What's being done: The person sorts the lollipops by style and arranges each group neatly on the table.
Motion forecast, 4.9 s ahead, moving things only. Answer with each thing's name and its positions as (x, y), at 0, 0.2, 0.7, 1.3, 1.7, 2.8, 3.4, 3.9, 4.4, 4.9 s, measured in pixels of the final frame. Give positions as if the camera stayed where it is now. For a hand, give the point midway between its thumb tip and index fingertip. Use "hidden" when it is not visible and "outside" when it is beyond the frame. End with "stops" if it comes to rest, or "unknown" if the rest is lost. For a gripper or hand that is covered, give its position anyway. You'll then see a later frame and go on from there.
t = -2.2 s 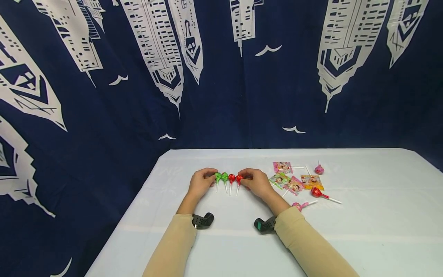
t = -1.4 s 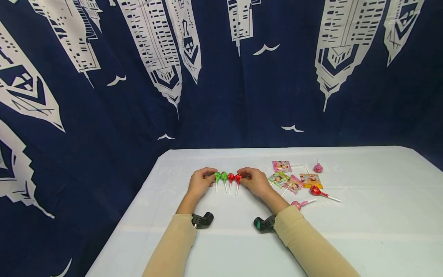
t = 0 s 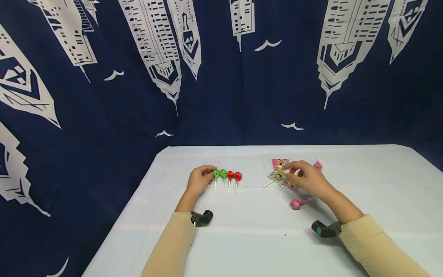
red round lollipop: (316, 190) (316, 190) (315, 188) (315, 189) (314, 189) (309, 179) (303, 173) (297, 171) (280, 171) (266, 173)
right hand: (289, 173) (299, 176) (313, 189) (314, 190) (314, 190) (309, 177) (306, 169) (299, 169) (282, 168) (269, 171)

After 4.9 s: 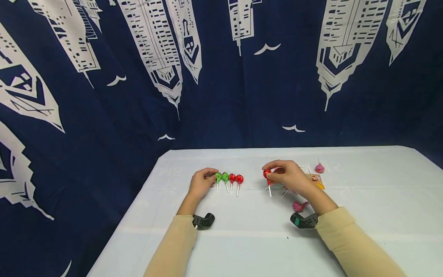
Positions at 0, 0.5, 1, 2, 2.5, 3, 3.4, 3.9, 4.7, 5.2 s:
red round lollipop: (267, 175) (256, 177) (248, 177) (248, 180) stops
right hand: (270, 173) (258, 175) (250, 174) (251, 177) (252, 178) (253, 176) (256, 167) (276, 172) (299, 202) (302, 209)

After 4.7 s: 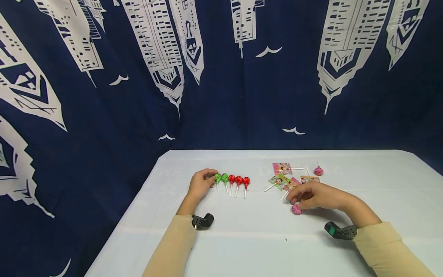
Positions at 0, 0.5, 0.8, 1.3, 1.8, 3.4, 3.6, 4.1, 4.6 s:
pink round lollipop: (296, 209) (299, 211) (298, 209) (298, 199) (297, 196) (259, 178) (256, 179) (254, 181) (254, 182)
right hand: (298, 204) (301, 210) (301, 209) (300, 199) (298, 194) (263, 177) (260, 178) stops

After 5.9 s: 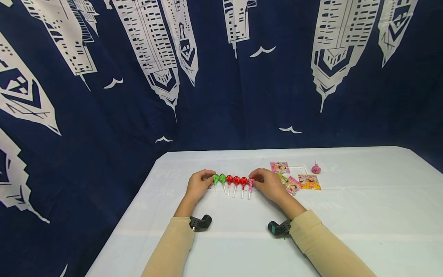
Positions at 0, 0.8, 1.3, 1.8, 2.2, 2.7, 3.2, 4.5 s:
pink round lollipop: (316, 169) (316, 169) (316, 169) (315, 169) (315, 168) (316, 169) (316, 169) (308, 157)
right hand: (256, 180) (271, 164) (296, 157) (313, 160) (318, 165) (320, 169) (320, 168) (312, 154)

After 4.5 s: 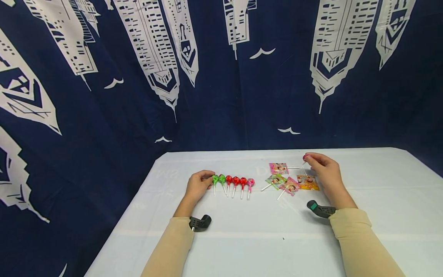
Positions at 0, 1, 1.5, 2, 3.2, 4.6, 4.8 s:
pink round lollipop: (307, 158) (296, 178) (286, 169) (274, 169) (257, 180) stops
right hand: (311, 155) (297, 178) (290, 169) (276, 170) (260, 178) stops

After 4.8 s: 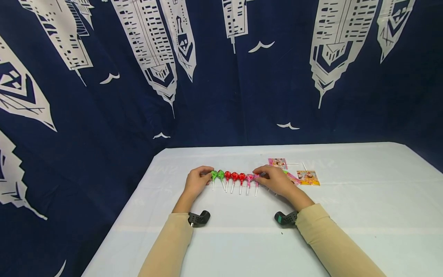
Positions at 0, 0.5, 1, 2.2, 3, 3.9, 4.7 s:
left hand: (218, 172) (217, 171) (215, 169) (268, 164) (282, 174) (279, 176) (280, 178)
right hand: (259, 176) (260, 173) (268, 161) (305, 172) (299, 177) (295, 182) (295, 182)

